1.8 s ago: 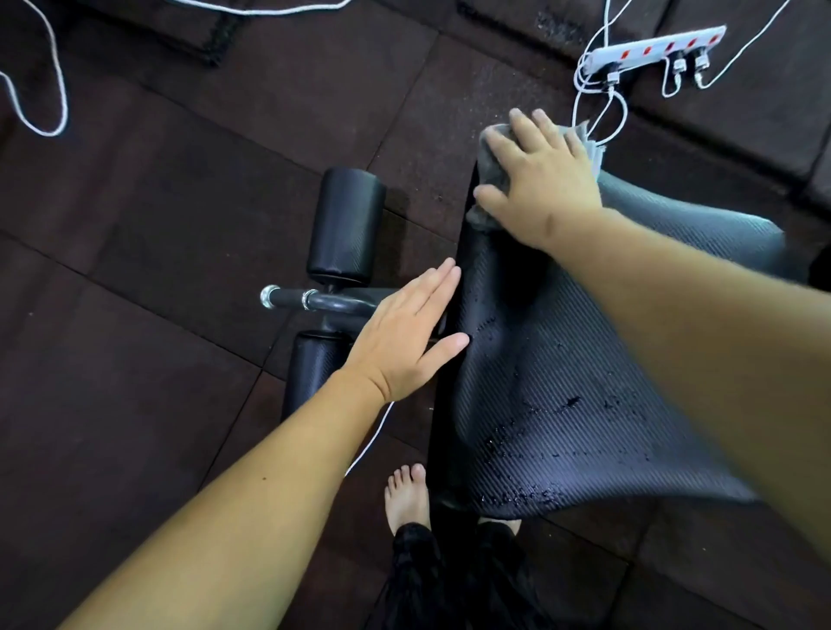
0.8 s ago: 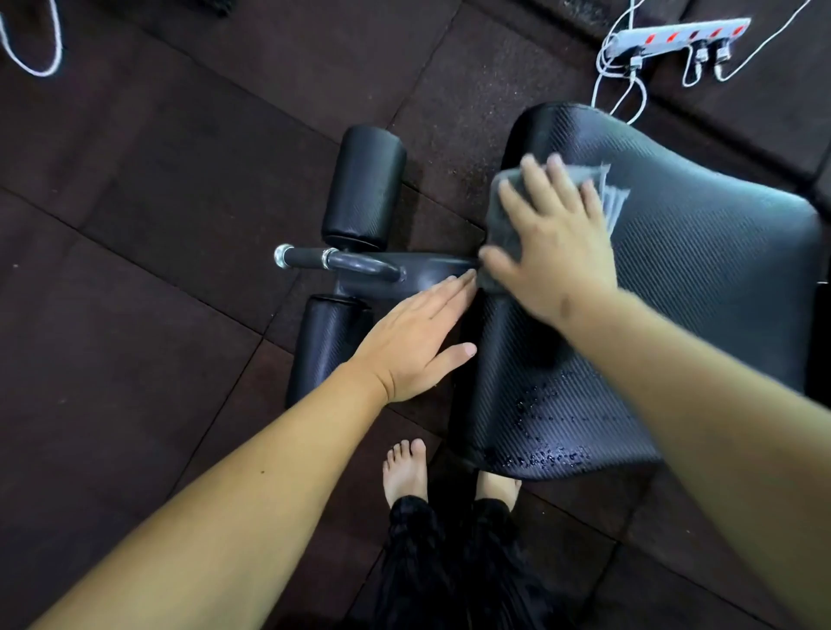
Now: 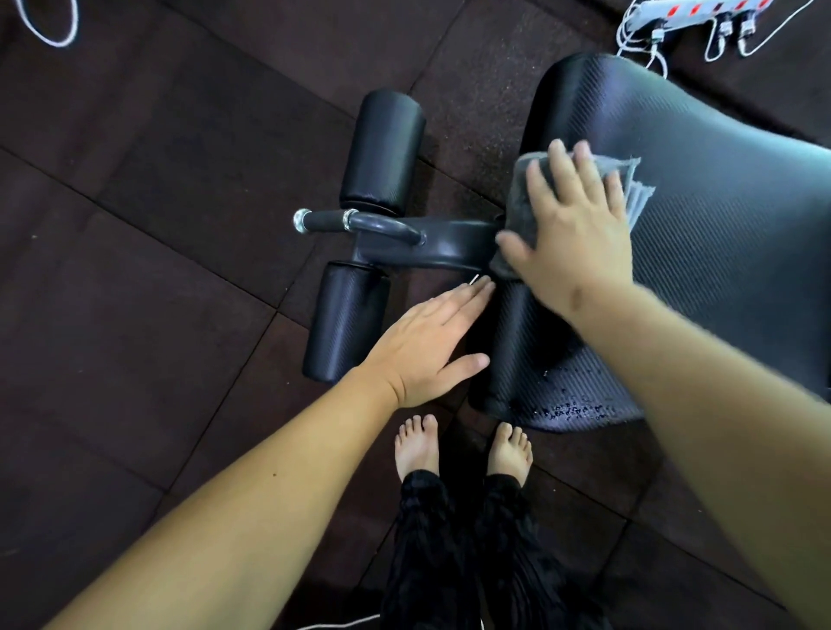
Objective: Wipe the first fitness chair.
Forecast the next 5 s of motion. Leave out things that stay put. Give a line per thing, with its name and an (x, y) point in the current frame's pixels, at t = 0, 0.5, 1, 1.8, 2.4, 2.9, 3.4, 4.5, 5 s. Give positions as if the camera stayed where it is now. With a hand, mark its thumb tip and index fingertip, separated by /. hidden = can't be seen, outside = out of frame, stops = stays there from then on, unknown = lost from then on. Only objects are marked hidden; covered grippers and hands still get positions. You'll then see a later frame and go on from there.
gray cleaning cloth: (566, 210) (560, 266) (551, 349) (694, 271) (742, 276) (806, 245) (744, 167) (730, 275) outside
left hand: (485, 353)/(485, 284) (480, 377)/(481, 309) (475, 392)/(481, 325) (574, 321)/(559, 264) (572, 321)/(555, 267) (577, 324)/(558, 268) (581, 323)/(557, 268) (625, 311)/(609, 231) outside
right hand: (508, 235)/(542, 165) (496, 312)/(530, 243) (491, 371)/(523, 308) (640, 273)/(682, 214) (685, 275)/(734, 224) (747, 263)/(789, 214) (683, 164)/(728, 114) (744, 283)/(745, 233) outside

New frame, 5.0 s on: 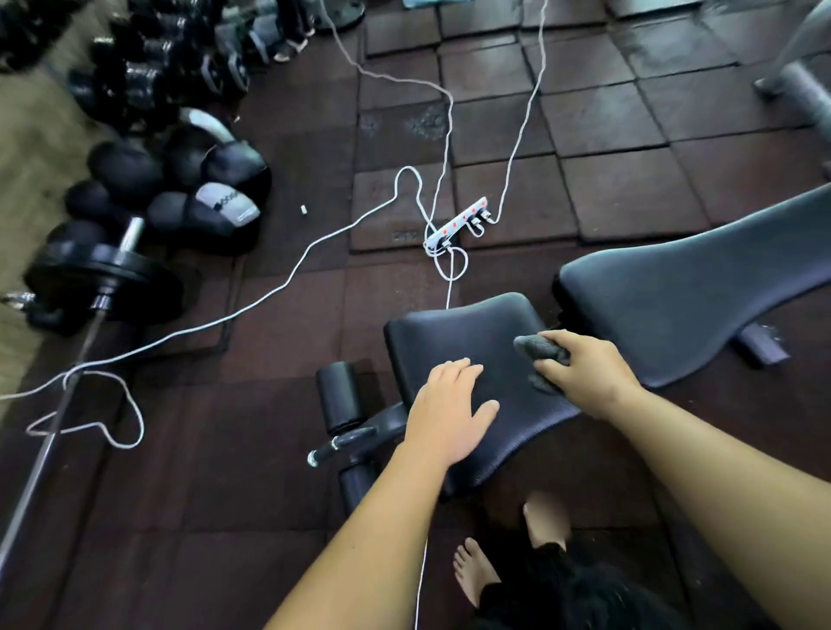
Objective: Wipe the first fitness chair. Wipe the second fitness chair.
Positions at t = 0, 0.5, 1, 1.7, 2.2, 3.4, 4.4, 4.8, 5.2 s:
gray cleaning cloth: (541, 357) (756, 364) outside outside outside outside outside outside outside
left hand: (493, 398)/(477, 362) (665, 363)/(650, 316) outside outside outside outside outside outside outside
right hand: (540, 364)/(534, 341) (767, 369)/(764, 339) outside outside outside outside outside outside outside

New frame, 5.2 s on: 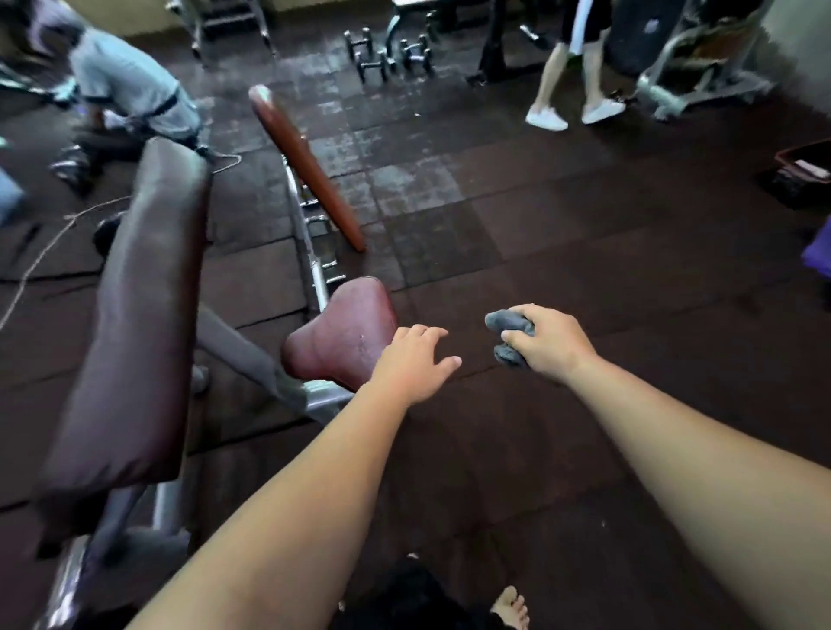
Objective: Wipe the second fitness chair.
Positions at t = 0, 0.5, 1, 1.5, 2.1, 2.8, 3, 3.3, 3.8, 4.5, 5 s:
gray cleaning cloth: (510, 334) (411, 310) (379, 313) (380, 335) (372, 339) (345, 306) (361, 326) (354, 291) (341, 309) (330, 347) (331, 349)
left hand: (457, 357)/(443, 331) (370, 351)/(351, 337) (366, 360)/(335, 352) (371, 371)/(325, 362) (371, 373)/(323, 365) (371, 372)/(323, 365) (371, 373)/(324, 366) (371, 372)/(325, 365) (338, 367)/(308, 359) (336, 374)/(297, 369) (341, 376)/(321, 377)
right hand: (508, 335)/(504, 318) (412, 311)/(402, 300) (378, 314)/(369, 306) (369, 350)/(355, 333) (364, 353)/(345, 342) (328, 318)/(321, 302) (352, 344)/(338, 327) (339, 305)/(334, 288) (323, 324)/(318, 306) (326, 360)/(305, 352) (332, 363)/(310, 360)

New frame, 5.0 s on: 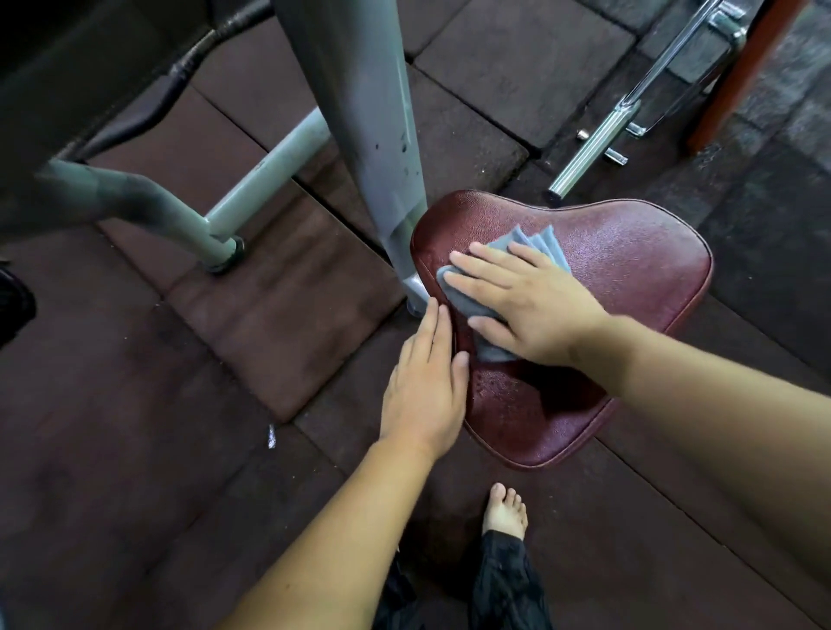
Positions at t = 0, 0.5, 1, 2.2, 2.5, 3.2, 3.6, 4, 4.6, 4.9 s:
gray cleaning cloth: (501, 291) (501, 293) (486, 266) (543, 370) (610, 293) (586, 311) (513, 281) (472, 251) (536, 265) (655, 242)
left hand: (463, 353)/(442, 307) (468, 379)/(453, 326) (464, 397)/(453, 339) (460, 407)/(455, 348) stops
right hand: (476, 316)/(457, 267) (473, 307)/(453, 262) (461, 292)/(445, 249) (491, 377)/(510, 320) (556, 293)/(578, 244) (540, 325)/(548, 267) (469, 303)/(479, 246) (429, 276)/(436, 220) (491, 278)/(502, 227) (594, 248)/(627, 204)

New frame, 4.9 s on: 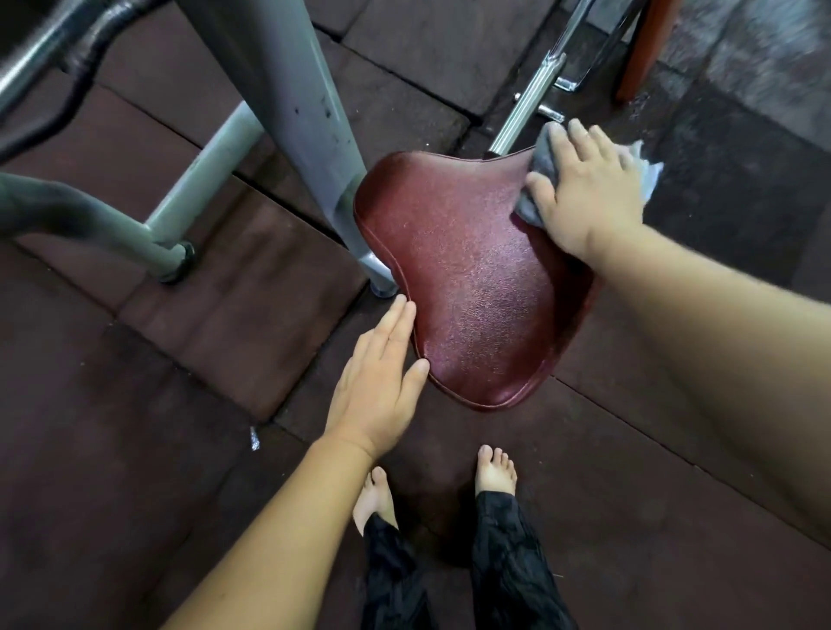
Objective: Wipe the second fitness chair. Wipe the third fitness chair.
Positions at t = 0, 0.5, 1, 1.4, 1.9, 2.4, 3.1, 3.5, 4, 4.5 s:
gray cleaning cloth: (582, 178) (446, 200) (497, 337) (525, 318) outside hidden hidden hidden hidden hidden
left hand: (424, 362)/(410, 303) (420, 364)/(407, 305) (421, 365)/(407, 307) (457, 348)/(439, 284) (821, 507)/(811, 346) unknown
right hand: (527, 192)/(553, 146) (406, 218)/(407, 165) (448, 360)/(453, 301) (518, 313)/(508, 271) outside unknown

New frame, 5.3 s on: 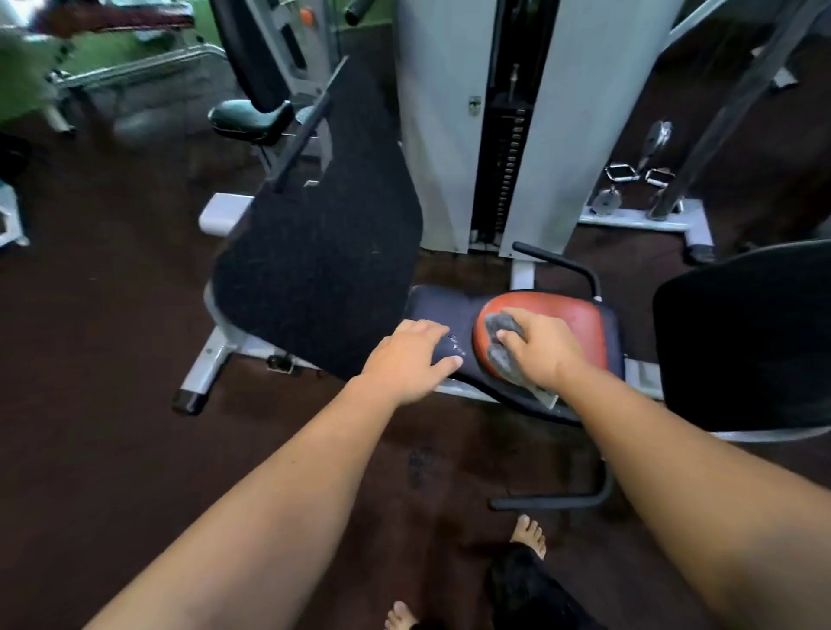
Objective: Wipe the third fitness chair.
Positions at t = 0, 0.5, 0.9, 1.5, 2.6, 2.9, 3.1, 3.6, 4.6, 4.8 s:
gray cleaning cloth: (512, 353) (565, 340) (565, 345) (579, 356) (574, 352) (576, 325) (577, 358) (575, 347) (533, 343) (524, 305)
left hand: (456, 355)/(444, 324) (525, 331)/(512, 309) (528, 327)/(520, 305) (524, 330)/(518, 306) (524, 330)/(517, 306) (523, 330)/(517, 306) (523, 330)/(516, 306) (523, 331)/(517, 306) (494, 347)/(481, 324) (490, 349)/(479, 325)
right hand: (506, 333)/(501, 321) (562, 324)/(561, 314) (549, 341)/(556, 323) (566, 350)/(572, 329) (564, 356)/(563, 333) (560, 335)/(568, 314) (565, 357)/(568, 333) (563, 353)/(561, 330) (523, 356)/(513, 332) (510, 308)/(504, 289)

